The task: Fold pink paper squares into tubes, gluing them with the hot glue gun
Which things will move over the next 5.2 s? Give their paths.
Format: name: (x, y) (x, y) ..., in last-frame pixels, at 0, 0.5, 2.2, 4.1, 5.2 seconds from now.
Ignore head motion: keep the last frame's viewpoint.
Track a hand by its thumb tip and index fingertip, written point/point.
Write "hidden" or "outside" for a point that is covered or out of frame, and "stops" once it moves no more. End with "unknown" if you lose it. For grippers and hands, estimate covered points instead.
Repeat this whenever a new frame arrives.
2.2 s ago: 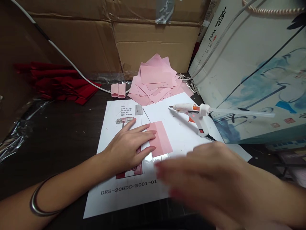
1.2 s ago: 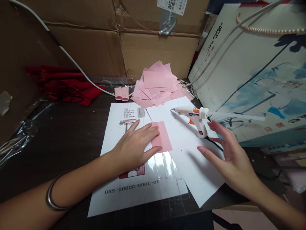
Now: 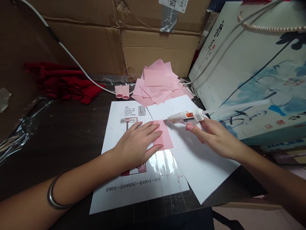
white hot glue gun: (189, 118) (188, 117) (204, 139) hidden (193, 107)
right hand: (187, 126)/(189, 134) (186, 125)/(202, 137) (203, 148)/(213, 156) unknown

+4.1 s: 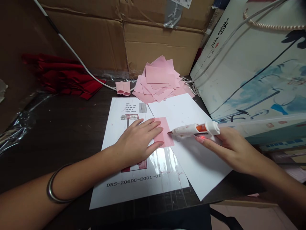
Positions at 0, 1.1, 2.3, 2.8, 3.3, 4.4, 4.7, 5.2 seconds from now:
left hand: (162, 143)/(162, 131) (162, 142)/(161, 128) (161, 143)/(161, 128) (162, 144)/(160, 127) (153, 139)/(154, 128) (153, 138)/(153, 129) (153, 138)/(155, 128) (153, 139)/(158, 124)

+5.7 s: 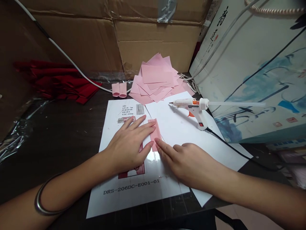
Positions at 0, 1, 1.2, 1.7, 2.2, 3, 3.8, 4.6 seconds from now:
pink paper square: (155, 135) (155, 134) (156, 135) (156, 130) (158, 135) (155, 132) (158, 122) (156, 120)
left hand: (151, 143)/(156, 129) (151, 143)/(155, 128) (150, 143)/(155, 130) (152, 137)/(148, 116) (152, 141)/(155, 140) (151, 136)/(150, 136) (149, 128)/(148, 134) (146, 125)/(144, 127)
right hand: (176, 159)/(159, 151) (168, 156)/(157, 147) (166, 131)/(164, 133) (159, 122)/(161, 127) (164, 130)/(163, 125) (168, 122)/(167, 125) (176, 112)/(173, 113) (173, 114)/(171, 115)

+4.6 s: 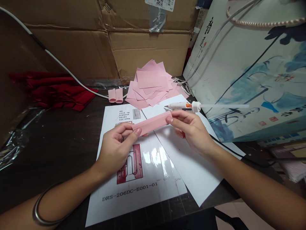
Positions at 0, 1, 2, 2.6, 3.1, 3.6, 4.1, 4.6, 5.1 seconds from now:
white hot glue gun: (187, 107) (187, 107) (189, 108) (182, 125) (172, 129) (171, 129) (171, 129) (170, 130) (166, 134)
pink paper square: (152, 125) (148, 130) (146, 134) (146, 135) (146, 138) stops
left hand: (142, 130)/(141, 132) (147, 136)/(143, 120) (149, 137)/(152, 131) (149, 136)/(150, 129) (145, 139)/(145, 140) stops
right hand: (167, 118)/(166, 119) (160, 126)/(160, 128) (182, 114)/(182, 113) (178, 134)/(179, 139) (172, 136)/(179, 140) (173, 139)/(178, 140) (172, 137)/(179, 139) (169, 137)/(179, 141) (168, 141)/(179, 146)

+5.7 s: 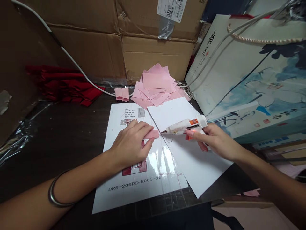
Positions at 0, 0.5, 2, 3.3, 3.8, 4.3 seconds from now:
white hot glue gun: (190, 126) (194, 112) stops
pink paper square: (150, 135) (151, 135) (162, 140) (163, 140) stops
left hand: (151, 138)/(153, 132) (152, 138)/(155, 132) (155, 140)/(166, 137) (157, 143)/(165, 140) stops
right hand: (187, 132)/(205, 149) (189, 115)/(187, 121) (169, 141)/(164, 137) (170, 141)/(165, 139) (171, 142)/(166, 142) (169, 144)/(166, 142)

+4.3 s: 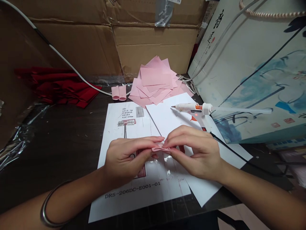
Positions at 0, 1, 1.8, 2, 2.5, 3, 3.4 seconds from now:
pink paper square: (161, 148) (161, 145) (155, 144) (155, 144) (157, 145) stops
left hand: (153, 150)/(162, 149) (155, 153)/(165, 153) (156, 156)/(160, 151) (152, 152)/(158, 152) (157, 159)/(164, 153) (158, 157)/(167, 156) (156, 156)/(162, 152)
right hand: (167, 150)/(163, 150) (168, 154)/(165, 156) (166, 154)/(162, 155) (165, 152)/(161, 149) (168, 149)/(161, 152) stops

